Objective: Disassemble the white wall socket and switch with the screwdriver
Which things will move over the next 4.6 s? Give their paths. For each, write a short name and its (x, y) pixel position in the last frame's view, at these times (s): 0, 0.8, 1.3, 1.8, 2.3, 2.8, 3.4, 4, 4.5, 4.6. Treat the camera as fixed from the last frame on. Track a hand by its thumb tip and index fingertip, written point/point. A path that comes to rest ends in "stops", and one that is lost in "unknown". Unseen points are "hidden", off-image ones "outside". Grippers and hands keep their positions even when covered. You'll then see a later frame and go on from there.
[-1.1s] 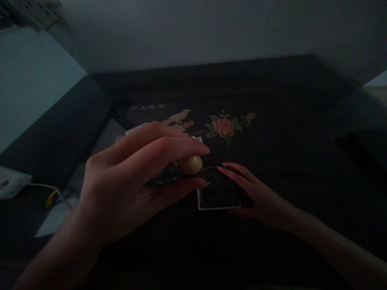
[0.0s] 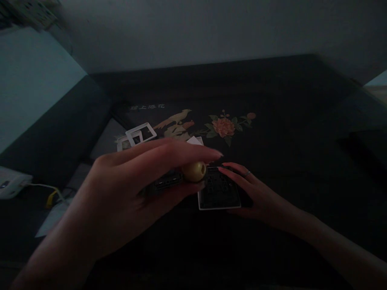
yellow and black screwdriver: (194, 171) (189, 163) (143, 130) (122, 123) (120, 130) (119, 134) (116, 136) stops
left hand: (196, 176)/(215, 155) (189, 174)/(209, 142) (137, 128)/(124, 102) (116, 123)/(116, 119) (120, 134)/(120, 128) (125, 127)/(123, 122) (206, 194)/(213, 162) (211, 216)/(216, 165) (210, 207)/(214, 167) (210, 206)/(213, 167)
right hand: (228, 205)/(218, 170) (228, 205)/(218, 169) (228, 205)/(218, 170) (226, 208)/(217, 169) (218, 217)/(211, 171) (219, 208)/(213, 170) (221, 204)/(211, 174) (220, 202)/(215, 177) stops

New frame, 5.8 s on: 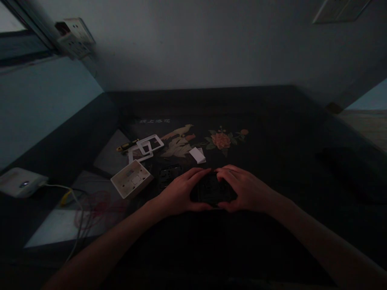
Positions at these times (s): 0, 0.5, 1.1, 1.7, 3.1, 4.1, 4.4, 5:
dark gray switch module: (214, 189) (220, 187) (211, 189) (210, 188) stops
left hand: (211, 210)/(212, 171) (201, 173)/(204, 160) (208, 187)/(212, 185) (217, 203)/(211, 187) (214, 198)/(207, 186) (219, 200)/(212, 191) (217, 196)/(209, 188) (219, 200)/(213, 189)
right hand: (219, 201)/(216, 185) (221, 206)/(223, 183) (225, 202)/(223, 175) (229, 184)/(225, 185) (226, 189)/(220, 187) (224, 185)/(221, 189) (221, 184)/(221, 188) (222, 193)/(222, 194)

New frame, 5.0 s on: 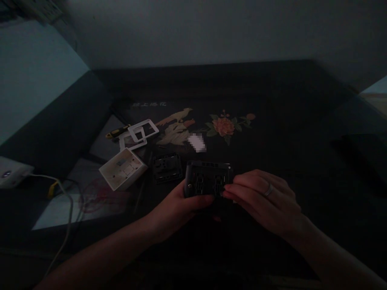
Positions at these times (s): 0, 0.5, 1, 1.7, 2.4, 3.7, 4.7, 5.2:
dark gray switch module: (209, 180) (208, 182) (206, 182) (211, 181) (213, 177) (204, 168) (151, 151) (89, 173)
left hand: (221, 199)/(214, 183) (219, 203)/(213, 185) (213, 193)/(212, 183) (217, 209)/(217, 174) (200, 178)/(204, 164) (204, 182)/(208, 153) (136, 151)/(145, 140) (80, 173)/(75, 164)
right hand: (225, 190)/(225, 190) (228, 193)/(228, 194) (229, 190)/(227, 189) (235, 192)/(228, 193) (237, 180)/(224, 180) (201, 176)/(204, 177) (181, 131)/(183, 128) unknown

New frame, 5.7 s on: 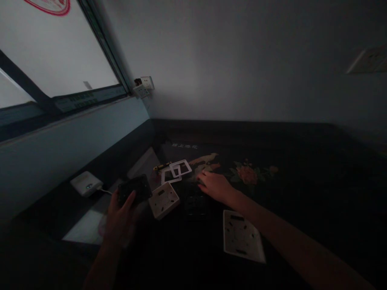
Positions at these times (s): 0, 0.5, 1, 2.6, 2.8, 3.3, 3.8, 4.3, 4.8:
dark gray switch module: (143, 189) (143, 182) (143, 184) hidden (186, 183) (235, 221) (239, 226) (239, 224) (234, 215)
white square mounting box: (242, 236) (243, 235) (252, 187) (207, 169) stops
white switch rocker: (223, 187) (223, 187) (223, 187) (221, 185) (221, 185) (268, 212) (273, 225) (270, 227) (256, 234)
right hand: (198, 188)/(198, 180) (247, 267)/(235, 218) (251, 203)/(250, 181) (220, 185)/(221, 178) (217, 188)/(218, 181) (264, 214)/(258, 201) (265, 234)/(262, 215) (262, 238)/(259, 218) (252, 237)/(248, 228)

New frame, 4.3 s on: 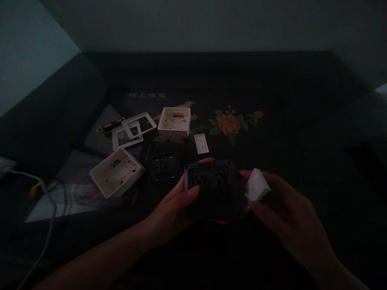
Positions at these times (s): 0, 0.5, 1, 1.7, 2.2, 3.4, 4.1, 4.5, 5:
dark gray switch module: (213, 190) (208, 177) (210, 183) (215, 184) (210, 187) (213, 207) (210, 203) stops
white switch rocker: (256, 186) (237, 196) (258, 181) (246, 179) (241, 187) (227, 203) (225, 198) stops
left hand: (201, 185)/(209, 159) (207, 194)/(200, 155) (208, 186)/(202, 161) (223, 221)/(198, 153) (226, 220)/(202, 150) (230, 256)/(220, 170) (232, 246)/(214, 168) (234, 246)/(216, 167) (234, 242)/(214, 167)
right hand: (243, 200)/(242, 177) (230, 201)/(226, 188) (251, 183)/(252, 155) (238, 197)/(235, 158) (235, 211)/(232, 171) (224, 228)/(220, 180) (224, 222)/(222, 178) (226, 223)/(220, 179) (223, 236)/(219, 178)

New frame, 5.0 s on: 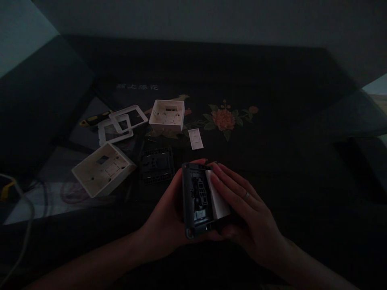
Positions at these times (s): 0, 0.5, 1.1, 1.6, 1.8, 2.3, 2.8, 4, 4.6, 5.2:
dark gray switch module: (204, 199) (204, 196) (201, 192) (202, 192) (203, 191) (198, 187) (218, 200) (236, 175) (230, 179) (223, 185)
white switch rocker: (218, 195) (216, 193) (212, 193) (214, 192) (214, 192) (211, 186) (233, 197) (246, 179) (235, 183) (225, 194)
white switch rocker: (195, 139) (195, 139) (195, 139) (195, 139) (195, 139) (195, 139) (195, 139) (190, 160) (189, 165) (209, 186)
left hand: (227, 240)/(208, 163) (222, 235)/(206, 163) (220, 224)/(204, 168) (222, 226)/(206, 164) (224, 226)/(206, 162) (217, 224)/(198, 154) (214, 225)/(216, 164) (179, 147)/(197, 146) (191, 171)/(185, 153) (203, 188)/(208, 166)
right hand: (216, 234)/(213, 175) (212, 225)/(210, 174) (218, 203)/(209, 174) (220, 201)/(208, 172) (217, 201)/(207, 173) (215, 215)/(213, 170) (229, 193)/(212, 177) (246, 172)/(234, 162) (228, 178)/(225, 171) (219, 193)/(218, 174)

